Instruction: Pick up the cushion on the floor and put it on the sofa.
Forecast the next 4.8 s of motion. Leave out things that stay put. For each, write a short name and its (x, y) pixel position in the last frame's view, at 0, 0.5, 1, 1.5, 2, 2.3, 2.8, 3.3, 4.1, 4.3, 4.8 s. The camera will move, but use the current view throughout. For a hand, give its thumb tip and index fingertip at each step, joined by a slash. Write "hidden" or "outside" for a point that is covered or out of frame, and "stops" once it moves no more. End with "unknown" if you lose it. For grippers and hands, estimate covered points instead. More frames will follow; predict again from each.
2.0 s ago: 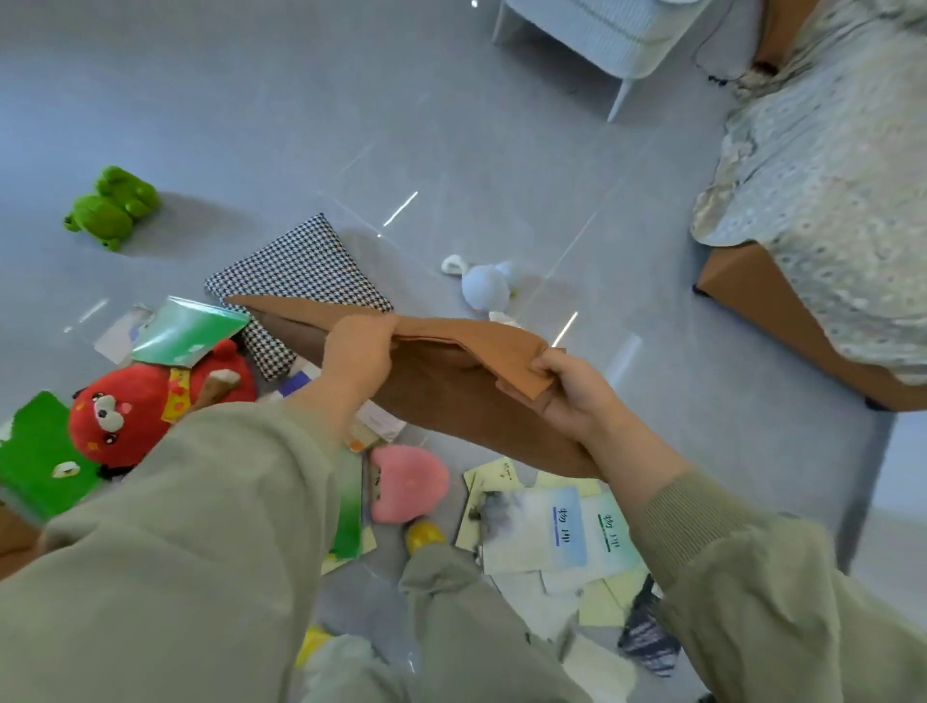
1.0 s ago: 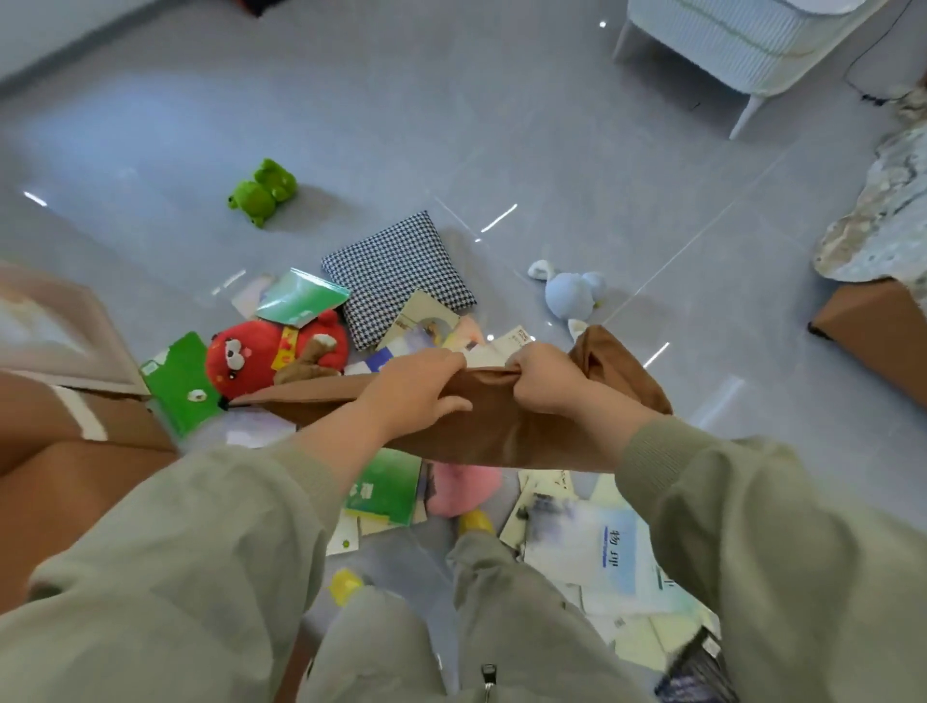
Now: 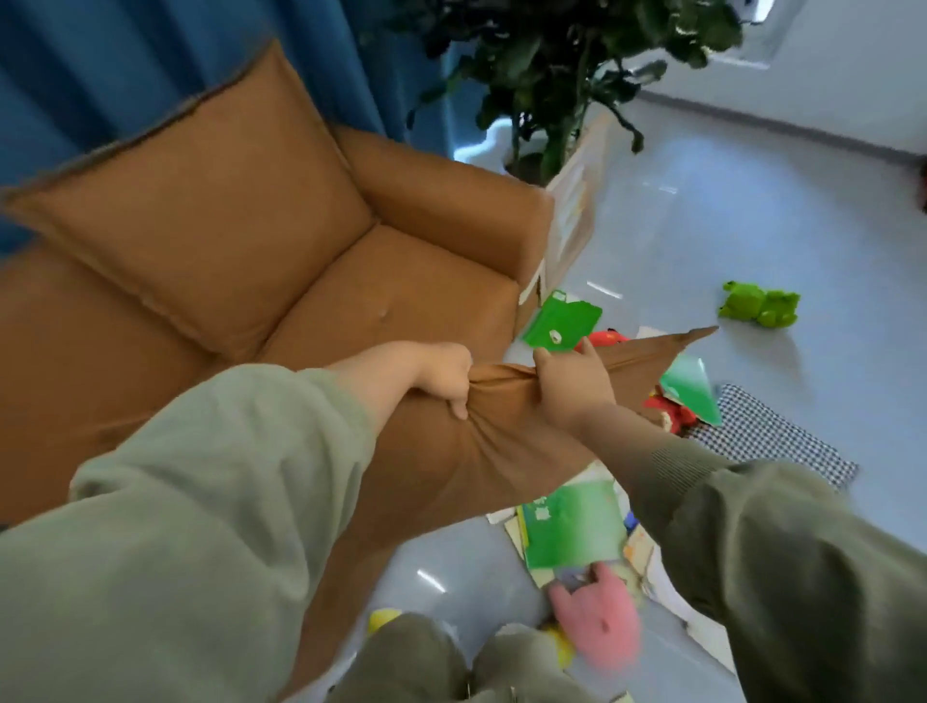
large brown cushion: (471, 449) (300, 469) (171, 446) (112, 437) (119, 442) (117, 450) (113, 442) (101, 434) (100, 452) (115, 462) (78, 437)
left hand: (464, 421)/(454, 399) (135, 448)/(119, 436) outside outside outside outside outside outside outside outside outside
right hand: (550, 382)/(541, 364) (205, 365)/(211, 361) outside outside outside outside outside outside outside outside outside

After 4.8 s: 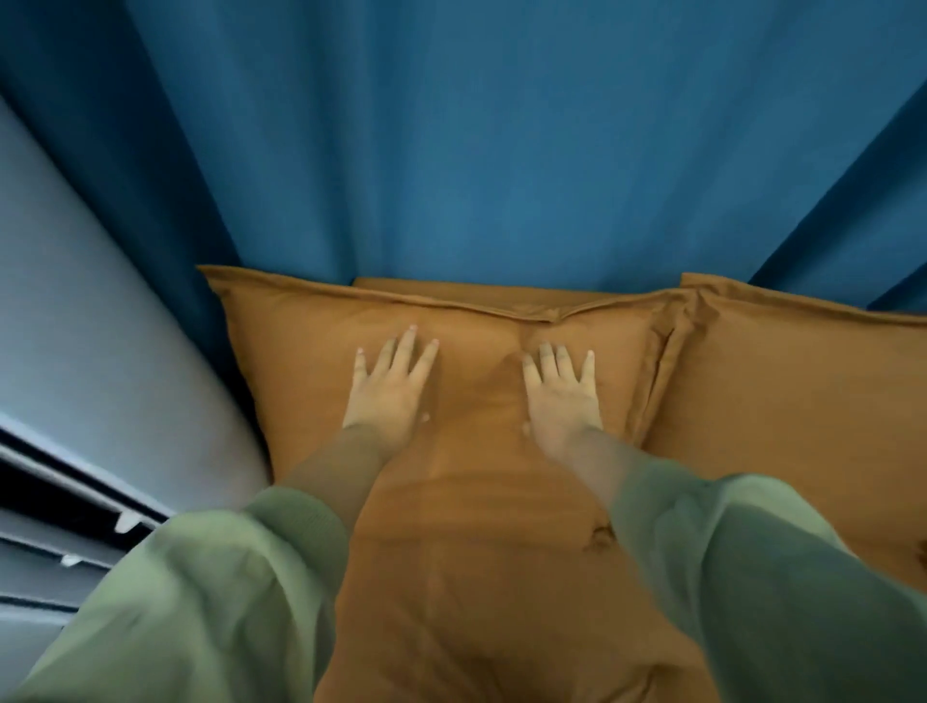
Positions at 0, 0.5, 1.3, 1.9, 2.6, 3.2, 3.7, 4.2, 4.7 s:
large brown cushion: (456, 420) (468, 405) stops
left hand: (426, 409)/(433, 334) (434, 618)/(468, 511) outside outside outside outside outside outside outside
right hand: (524, 414)/(526, 346) (526, 622)/(556, 533) outside unknown

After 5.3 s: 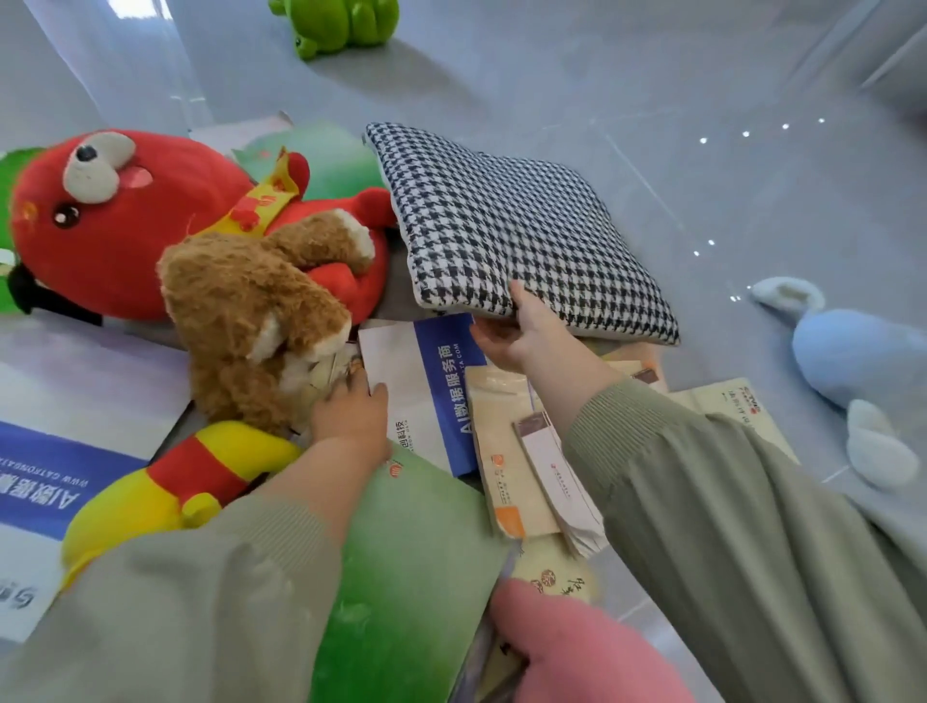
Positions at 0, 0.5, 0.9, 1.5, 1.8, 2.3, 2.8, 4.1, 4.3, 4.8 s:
left hand: (393, 438)/(380, 378) (360, 164)/(377, 180) unknown
right hand: (507, 276)/(489, 304) (638, 49)/(654, 19) unknown

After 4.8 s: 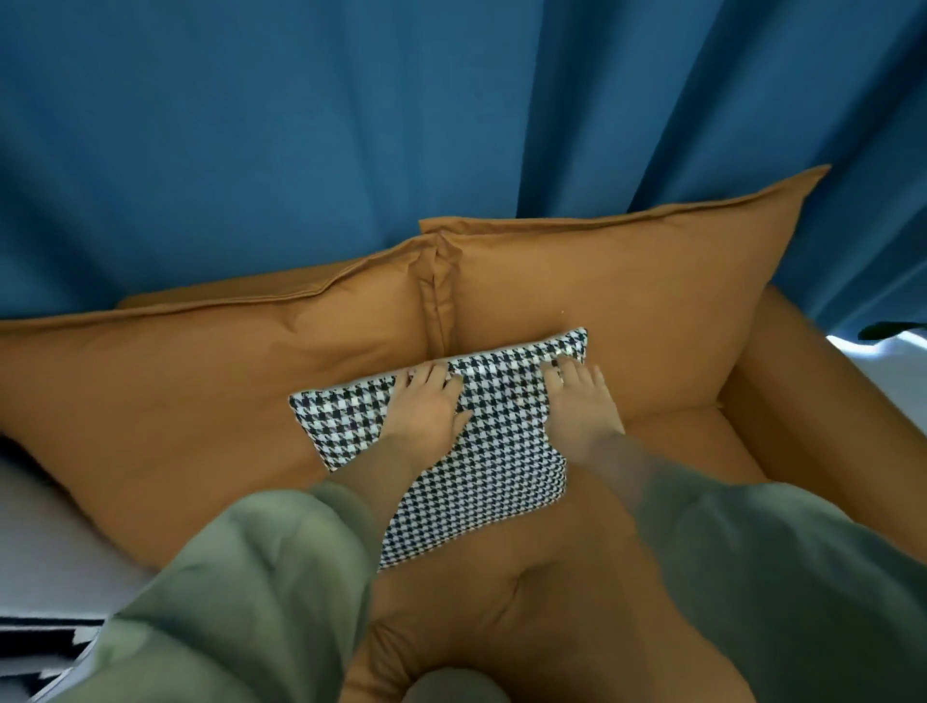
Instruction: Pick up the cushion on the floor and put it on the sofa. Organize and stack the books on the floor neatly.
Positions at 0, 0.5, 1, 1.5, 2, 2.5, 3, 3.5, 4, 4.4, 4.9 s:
houndstooth cushion: (456, 449) (418, 395) (418, 395) (418, 395) hidden hidden hidden hidden hidden hidden hidden
left hand: (470, 403)/(459, 367) (634, 546)/(634, 477) outside outside outside outside outside outside outside outside outside
right hand: (559, 410)/(545, 352) (703, 552)/(699, 477) outside outside outside outside outside outside outside outside outside

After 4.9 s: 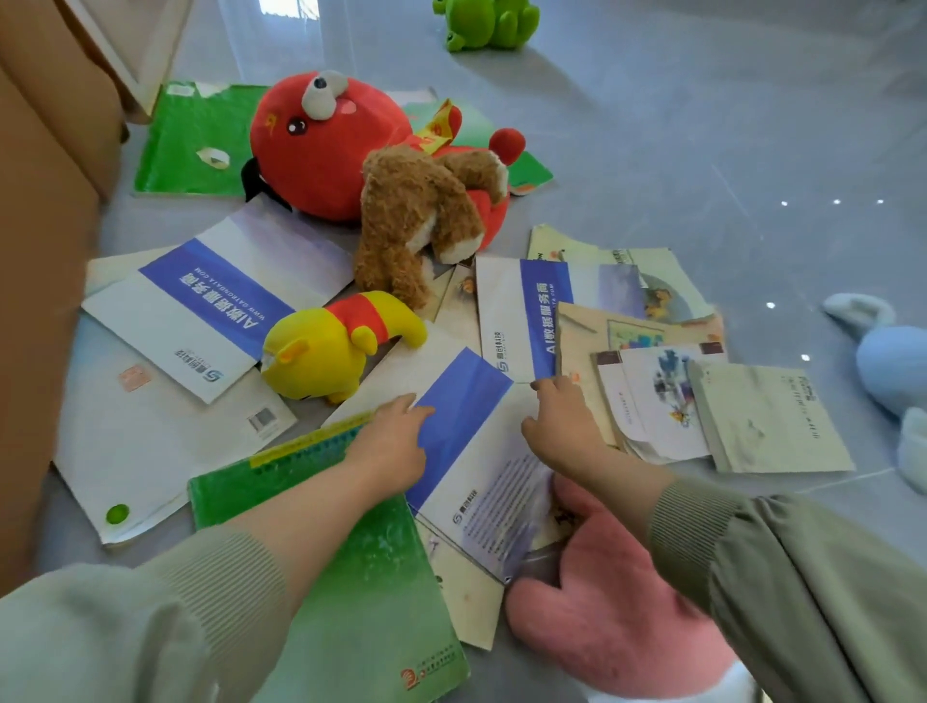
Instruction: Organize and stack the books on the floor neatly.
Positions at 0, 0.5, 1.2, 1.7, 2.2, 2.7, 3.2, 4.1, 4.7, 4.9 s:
pale blue physics textbook: (152, 420) (152, 420) (148, 402) (175, 343) (160, 431) (215, 485) (265, 520) (326, 601) (330, 611) (332, 609)
left hand: (416, 437)/(430, 394) (189, 490)/(214, 444) (108, 483)/(127, 468) (154, 443)/(187, 430) (80, 357)/(147, 373) (105, 465)/(126, 428) (147, 506)/(173, 465) (213, 597)/(221, 597) (290, 520)/(315, 460) (303, 514)/(318, 456)
right hand: (531, 417)/(534, 387) (325, 431)/(327, 408) (245, 405)/(250, 400) (262, 282)/(262, 289) (124, 423)/(143, 427) (249, 322)/(249, 324) (269, 285)/(267, 309) (386, 479)/(386, 486) (496, 423)/(522, 386) (492, 410)/(522, 384)

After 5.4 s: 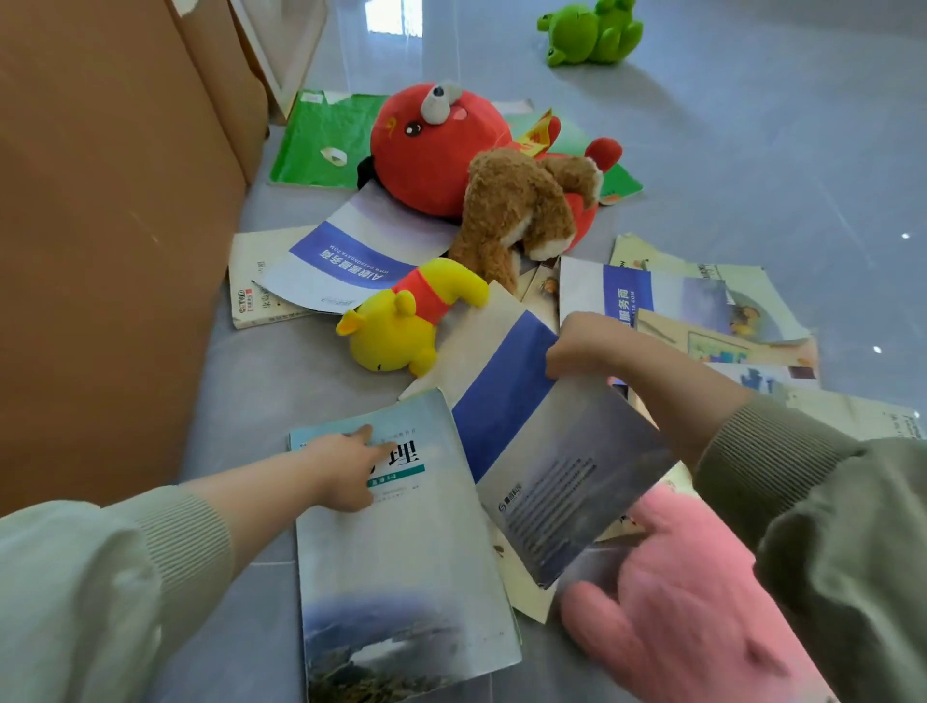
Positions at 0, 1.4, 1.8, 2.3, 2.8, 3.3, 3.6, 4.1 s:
pale blue physics textbook: (398, 551) (348, 573) stops
blue and white brochure: (536, 428) (471, 485) (473, 482) (473, 486) (469, 509) (413, 509) (378, 495) (365, 468)
blue and white brochure: (637, 297) (633, 318) (634, 317) (580, 322) (539, 363) (498, 438) (466, 478) (459, 475)
left hand: (373, 484)/(397, 434) (392, 456)/(389, 396) (395, 466)/(393, 394) (389, 467)/(396, 400) (345, 468)/(334, 444) (373, 462)/(381, 479) (375, 461)/(376, 468) (325, 415)/(334, 408)
right hand: (555, 366)/(566, 364) (570, 381)/(571, 351) (568, 368)/(568, 349) (529, 358)/(523, 358) (565, 436)/(545, 379) (458, 465)/(454, 462) (433, 451)/(439, 425) (405, 426)/(404, 372)

